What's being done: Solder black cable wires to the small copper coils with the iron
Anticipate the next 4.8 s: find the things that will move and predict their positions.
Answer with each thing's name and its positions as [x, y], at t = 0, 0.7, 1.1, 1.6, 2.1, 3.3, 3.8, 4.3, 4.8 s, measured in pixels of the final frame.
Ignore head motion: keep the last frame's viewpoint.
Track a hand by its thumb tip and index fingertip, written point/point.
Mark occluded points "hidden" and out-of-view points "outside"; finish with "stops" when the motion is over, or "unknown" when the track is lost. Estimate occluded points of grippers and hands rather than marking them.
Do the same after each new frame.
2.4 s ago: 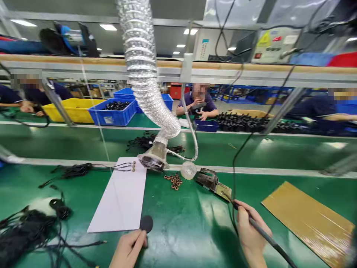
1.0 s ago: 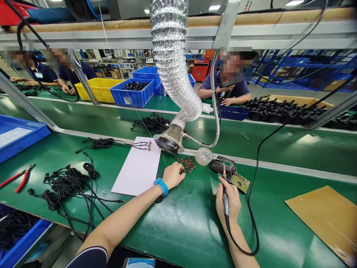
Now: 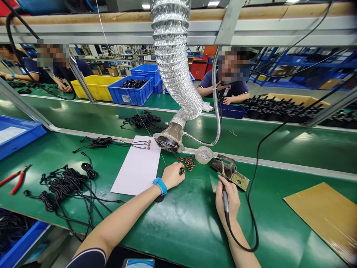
small copper coil: [182, 170] [182, 171] [181, 173] [160, 192] stops
thin solder wire: [142, 121] [142, 119] [144, 121] [128, 124] [127, 126] [130, 127] [130, 122] [129, 122] [124, 124]
left hand: [184, 174]/[184, 170] [185, 174]/[182, 171] [181, 176]/[180, 176] [160, 198]/[159, 196] [158, 192]/[156, 197] [157, 191]/[157, 195] [161, 185]/[155, 191] [158, 190]/[155, 194] [157, 189]/[154, 194]

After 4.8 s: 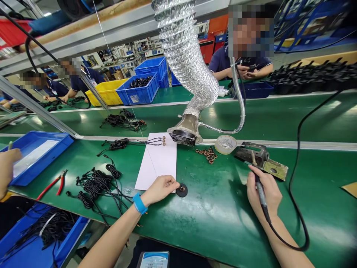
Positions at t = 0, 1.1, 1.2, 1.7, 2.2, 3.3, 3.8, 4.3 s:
soldering iron: [259, 189] [258, 190] [258, 191] [252, 187] [251, 186] [191, 188] [189, 189] [182, 189]
bundled black cable: [113, 170] [113, 170] [112, 173] [113, 175] [114, 175] [124, 176] stops
thin solder wire: [137, 123] [122, 143] [113, 137] [119, 130] [136, 120] [146, 118] [146, 119] [143, 118]
left hand: [180, 185]/[177, 189] [118, 192]/[124, 194] [110, 190]/[119, 190] [110, 175]/[113, 174] [149, 203]/[152, 200] [176, 183]/[176, 182] [176, 181]/[176, 184] [174, 180]/[172, 182]

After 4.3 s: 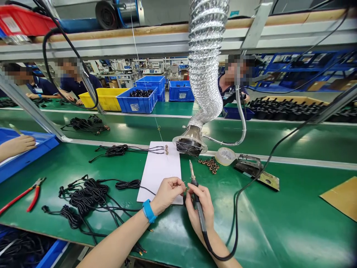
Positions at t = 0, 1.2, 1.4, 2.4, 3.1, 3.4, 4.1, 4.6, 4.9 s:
soldering iron: [197, 198] [204, 198] [202, 200] [232, 218] [227, 219] [227, 219] [229, 220] [202, 200] [198, 200]
bundled black cable: [128, 185] [129, 185] [129, 185] [133, 180] [135, 180] [135, 180] stops
left hand: [187, 188]/[184, 191] [190, 197]/[187, 201] [190, 198]/[187, 202] [185, 196]/[185, 199] stops
right hand: [190, 195]/[189, 184] [194, 194]/[194, 184] [195, 197]/[193, 186] [217, 206]/[212, 200] [212, 209]/[207, 204] [211, 208]/[206, 205] [213, 207]/[208, 201] [195, 196]/[192, 183] [193, 196]/[188, 184]

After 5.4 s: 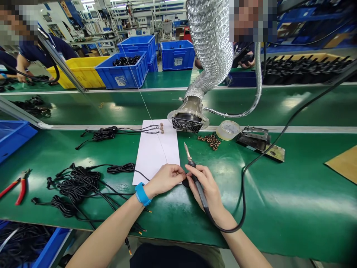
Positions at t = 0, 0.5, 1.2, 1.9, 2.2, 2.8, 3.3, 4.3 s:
soldering iron: [197, 182] [199, 186] [229, 215] [229, 213] [230, 214] [228, 212] [201, 185] [198, 191]
right hand: [192, 178]/[186, 166] [193, 180]/[189, 168] [216, 201]/[209, 194] [217, 200]/[211, 193] [217, 201]/[211, 193] [214, 197]/[209, 190] [195, 180]/[191, 166] [194, 187]/[190, 174]

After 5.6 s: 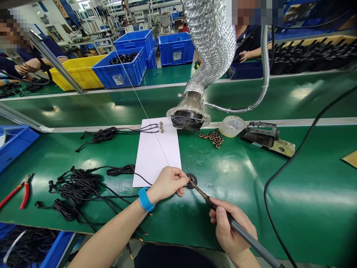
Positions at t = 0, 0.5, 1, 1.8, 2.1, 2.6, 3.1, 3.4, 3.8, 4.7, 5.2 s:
soldering iron: [231, 223] [235, 221] [232, 219] [237, 221] [236, 222] [236, 221] [206, 196] [204, 197] [209, 197] [214, 192] [216, 191]
small copper coil: [191, 179] [191, 179] [191, 179] [191, 179] [191, 179] [191, 179] [191, 178] [192, 179] [192, 177] [199, 178] [200, 177]
thin solder wire: [141, 104] [141, 105] [141, 106] [141, 104] [140, 103] [140, 103] [139, 96] [142, 91] [137, 95] [135, 93] [143, 96]
left hand: [188, 183]/[188, 185] [188, 182]/[187, 186] [187, 182]/[188, 186] [187, 182]/[187, 185] [186, 183]/[187, 185] [189, 178]/[187, 184] [192, 181]/[190, 180] [195, 184]/[197, 182] [197, 183]/[193, 175] [194, 179]/[195, 178] [193, 180]/[193, 181]
right hand: [219, 206]/[212, 200] [224, 205]/[216, 199] [220, 203]/[213, 197] [226, 206]/[219, 199] [225, 205]/[217, 198] [224, 204]/[216, 197] [200, 190]/[198, 174] [201, 192]/[195, 174] [201, 190]/[199, 173] [203, 184]/[202, 174] [204, 183]/[203, 172]

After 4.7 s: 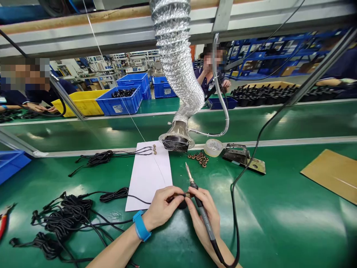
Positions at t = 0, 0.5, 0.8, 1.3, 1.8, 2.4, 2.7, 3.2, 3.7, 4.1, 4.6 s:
soldering iron: [200, 206] [202, 205] [202, 204] [201, 205] [202, 208] [202, 213] [203, 213] [202, 207] [175, 180] [153, 164] [156, 157]
bundled black cable: [114, 195] [115, 194] [115, 195] [115, 195] [116, 195] [108, 201] [99, 206] [113, 199] [88, 163] [90, 167] [95, 164]
thin solder wire: [134, 124] [141, 125] [138, 126] [137, 125] [135, 124] [123, 128] [144, 123] [105, 153] [106, 129] [107, 131] [104, 133]
left hand: [183, 195]/[185, 196] [183, 197]/[183, 198] [182, 196]/[182, 201] [183, 199]/[180, 197] [183, 196]/[183, 202] [156, 167]/[167, 169] [157, 170]/[158, 178] [109, 199]/[109, 196] [89, 166]/[91, 161] [87, 169]/[92, 164] [92, 169]/[93, 165]
right hand: [191, 199]/[189, 189] [192, 199]/[190, 188] [191, 198]/[191, 188] [191, 200]/[190, 190] [192, 200]/[191, 191] [192, 202]/[193, 193] [192, 201]/[194, 191] [193, 197]/[191, 187] [171, 172]/[164, 164] [155, 160]/[148, 154] [157, 158]/[149, 152]

